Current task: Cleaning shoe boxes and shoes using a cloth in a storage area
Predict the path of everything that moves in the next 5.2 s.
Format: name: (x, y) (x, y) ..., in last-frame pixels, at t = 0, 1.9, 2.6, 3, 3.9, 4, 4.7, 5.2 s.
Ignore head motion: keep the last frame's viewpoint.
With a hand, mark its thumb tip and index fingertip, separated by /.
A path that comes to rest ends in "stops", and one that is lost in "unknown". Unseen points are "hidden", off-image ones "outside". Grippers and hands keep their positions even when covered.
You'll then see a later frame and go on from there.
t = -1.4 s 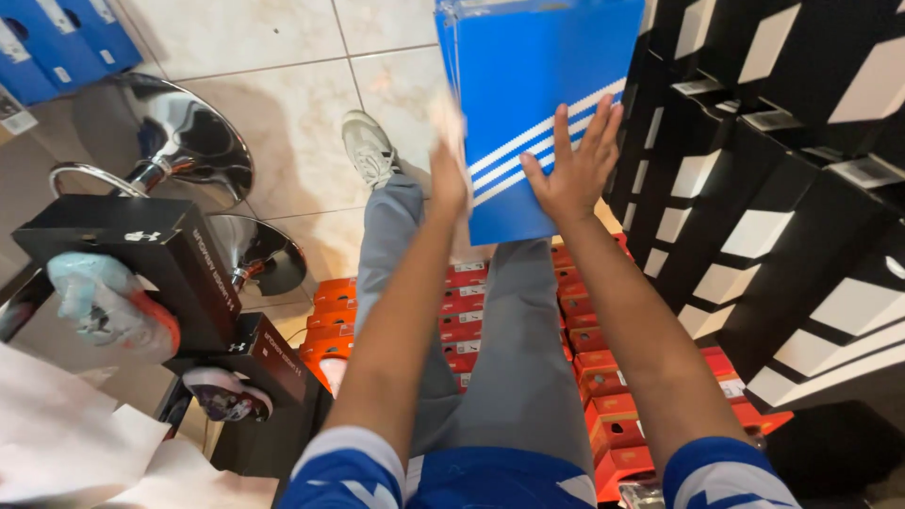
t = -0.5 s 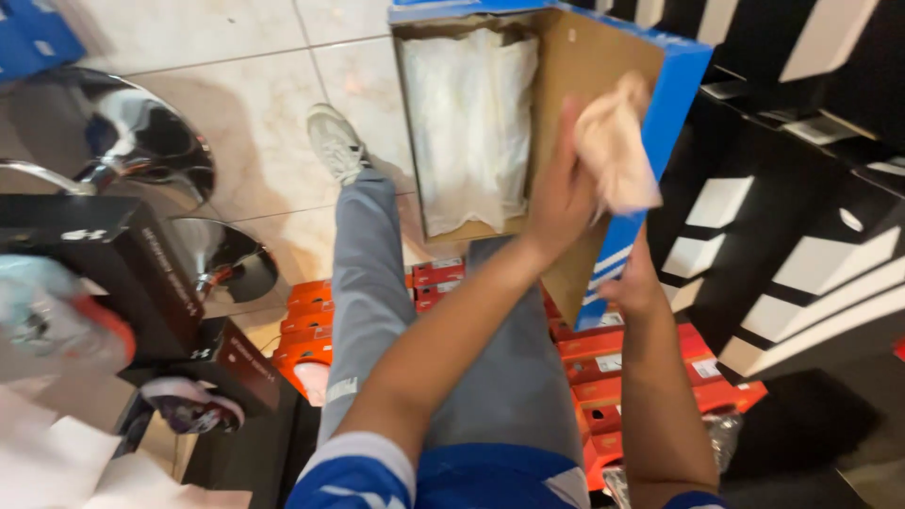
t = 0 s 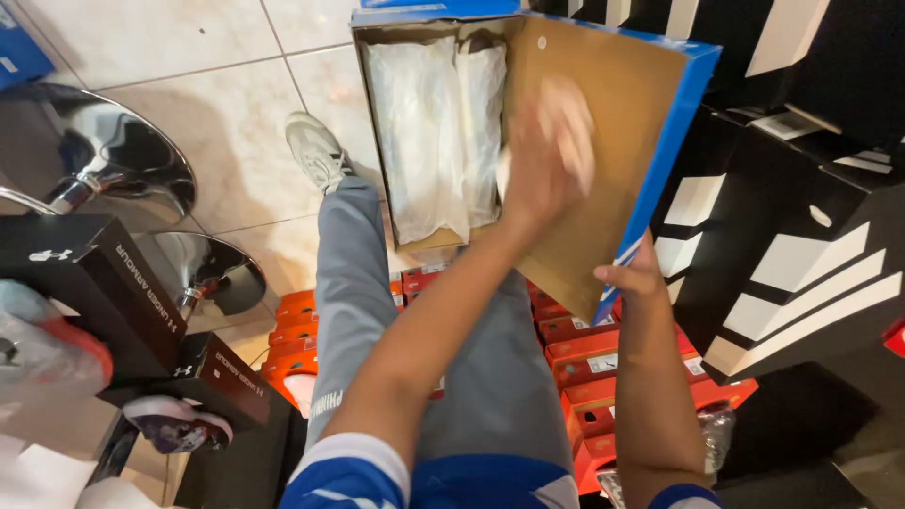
pale pink cloth: (563, 130) hidden (324, 258) outside outside outside outside outside
blue Adidas shoe box: (495, 139) (456, 117) (480, 208) (589, 466) outside outside outside outside
right hand: (593, 274)/(611, 199) (503, 209)/(504, 206) (590, 235)/(563, 222) (694, 369)/(646, 336) outside outside outside outside/(873, 176)

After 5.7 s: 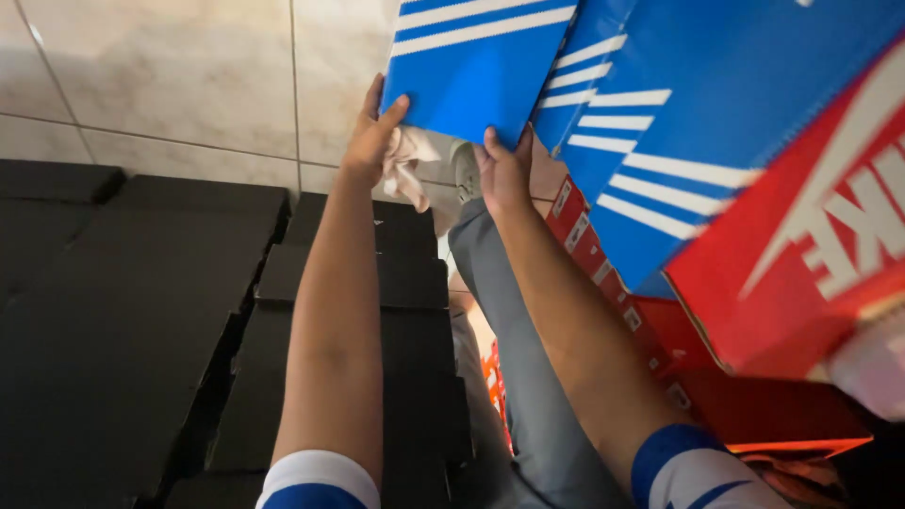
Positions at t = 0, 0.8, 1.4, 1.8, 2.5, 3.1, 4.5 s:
pale pink cloth: (407, 164) (455, 122) (438, 143) (568, 397) outside (260, 462) (233, 385)
blue Adidas shoe box: (474, 49) (490, 54) (476, 94) (476, 94) (476, 94) hidden hidden
blue Adidas shoe box: (294, 419) (294, 419) (294, 419) (294, 419) (294, 419) (294, 419) (291, 379)
left hand: (404, 98)/(380, 77) (441, 74)/(416, 50) (402, 99)/(379, 87) (538, 405)/(567, 356) outside (321, 478)/(319, 466) (283, 388)/(278, 377)
right hand: (489, 127)/(520, 105) (531, 83)/(502, 83) (510, 123)/(497, 127) (498, 313)/(485, 294) outside (311, 478)/(278, 469) (262, 392)/(232, 393)

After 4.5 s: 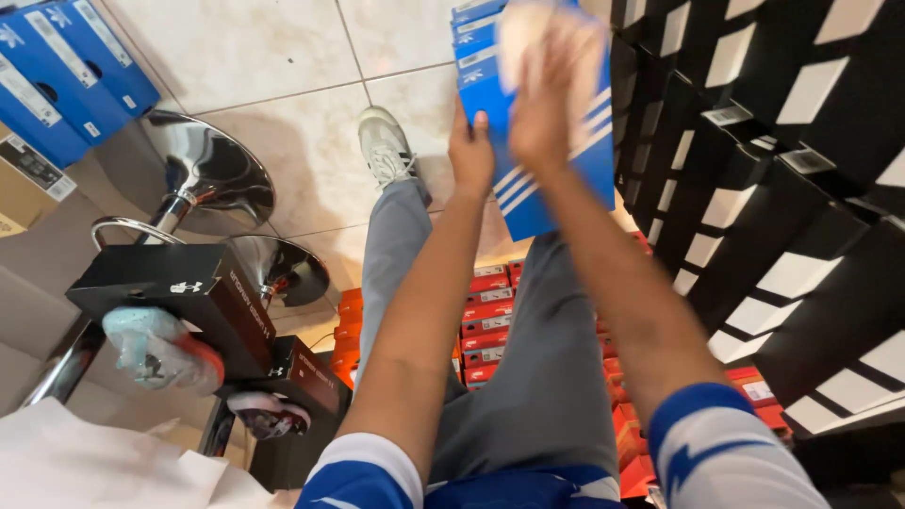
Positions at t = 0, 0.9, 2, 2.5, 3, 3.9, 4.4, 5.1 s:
pale pink cloth: (549, 51) (599, 75) (616, 161) (612, 141) (566, 219) (482, 243) (461, 115) (488, 199)
blue Adidas shoe box: (544, 130) (530, 122) (525, 132) (517, 136) (512, 136) (530, 159) stops
left hand: (479, 118)/(461, 94) (475, 105)/(459, 81) (462, 115)/(431, 96) (454, 113)/(429, 92) (447, 106)/(427, 80) (502, 258)/(499, 231) (428, 83)/(445, 82) (466, 147)/(495, 147)
right hand: (521, 100)/(547, 57) (596, 77)/(600, 61) (562, 182)/(585, 151) (583, 163)/(596, 136) (590, 190)/(571, 190) (509, 240)/(482, 237) (520, 171)/(606, 132) (526, 171)/(608, 134)

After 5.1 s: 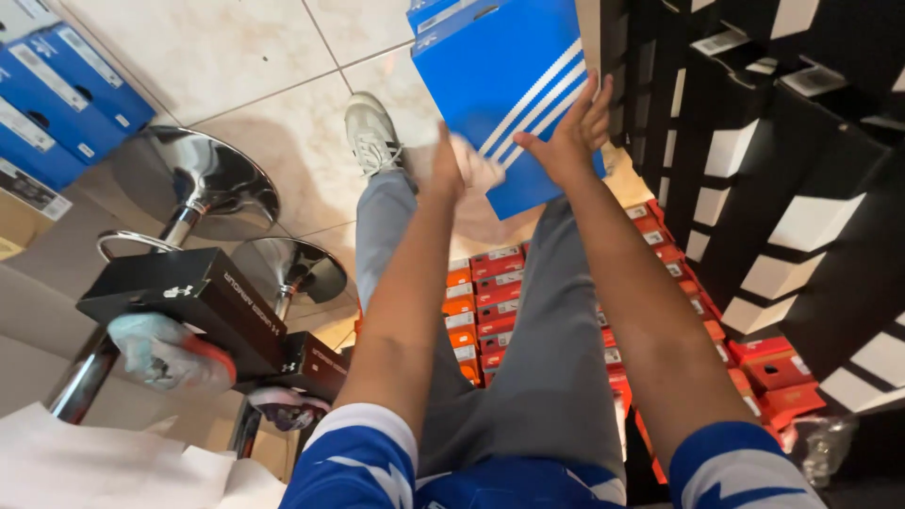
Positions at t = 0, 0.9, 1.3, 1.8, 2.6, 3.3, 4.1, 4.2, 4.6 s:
pale pink cloth: (475, 165) (448, 201) (465, 218) (560, 231) (627, 47) (618, 117) (564, 185) (561, 151) (610, 138)
blue Adidas shoe box: (509, 106) (497, 115) (490, 106) (500, 137) (499, 109) (492, 102) (486, 107) (490, 108) (486, 116)
left hand: (443, 110)/(478, 108) (433, 149)/(440, 149) (464, 169)/(439, 147) (545, 177)/(541, 134) (618, 51)/outside (617, 163)/(635, 118) (558, 214)/(583, 179) (553, 185)/(576, 131) (618, 184)/(645, 139)
right hand: (509, 128)/(594, 72) (578, 94)/(571, 91) (538, 119)/(572, 79) (632, 150)/(627, 102) (624, 240)/(651, 156) (619, 230)/(651, 145) (618, 234)/(649, 148) (622, 230)/(653, 146) (627, 223)/(659, 142)

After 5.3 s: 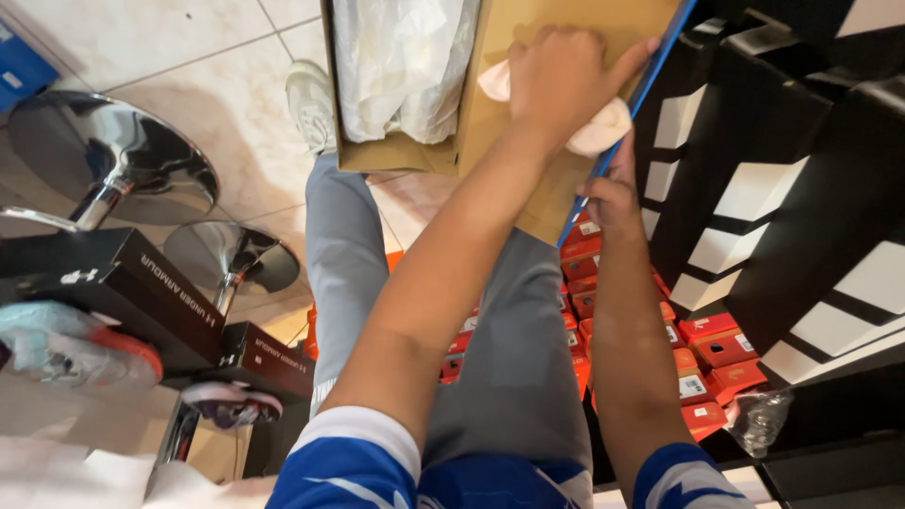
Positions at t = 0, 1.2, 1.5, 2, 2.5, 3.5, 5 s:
pale pink cloth: (580, 116) (357, 155) (349, 164) (329, 456) outside outside outside
blue Adidas shoe box: (450, 82) (416, 79) (421, 85) (495, 313) outside outside outside
left hand: (652, 46)/(590, 80) (353, 80)/(334, 55) (374, 111)/(346, 58) (375, 416)/(343, 308) outside outside unknown
right hand: (583, 195)/(609, 108) (446, 80)/(503, 57) (452, 91)/(479, 62) (544, 320)/(586, 240) outside/(817, 508) outside outside

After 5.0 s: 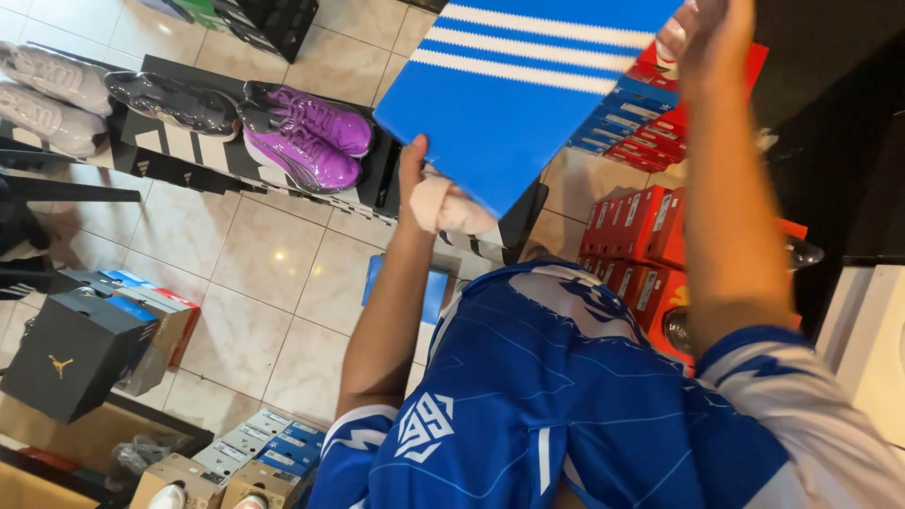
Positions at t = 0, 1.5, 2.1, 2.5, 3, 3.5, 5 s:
pale pink cloth: (450, 206) (507, 102) (516, 124) (525, 116) (527, 115) (546, 96) (391, 288)
blue Adidas shoe box: (516, 78) (543, 67) (545, 80) (551, 79) (555, 79) (537, 51) hidden
left hand: (431, 120)/(441, 127) (521, 75)/(510, 80) (521, 99)/(507, 94) (529, 88)/(514, 95) (533, 85)/(517, 92) (538, 65)/(538, 71) (361, 351)/(362, 350)
right hand: outside (557, 106)/(563, 110) (550, 114)/(537, 123) (559, 112)/(547, 119) (563, 117)/(558, 120) (555, 101)/(547, 101) (390, 302)/(386, 277)

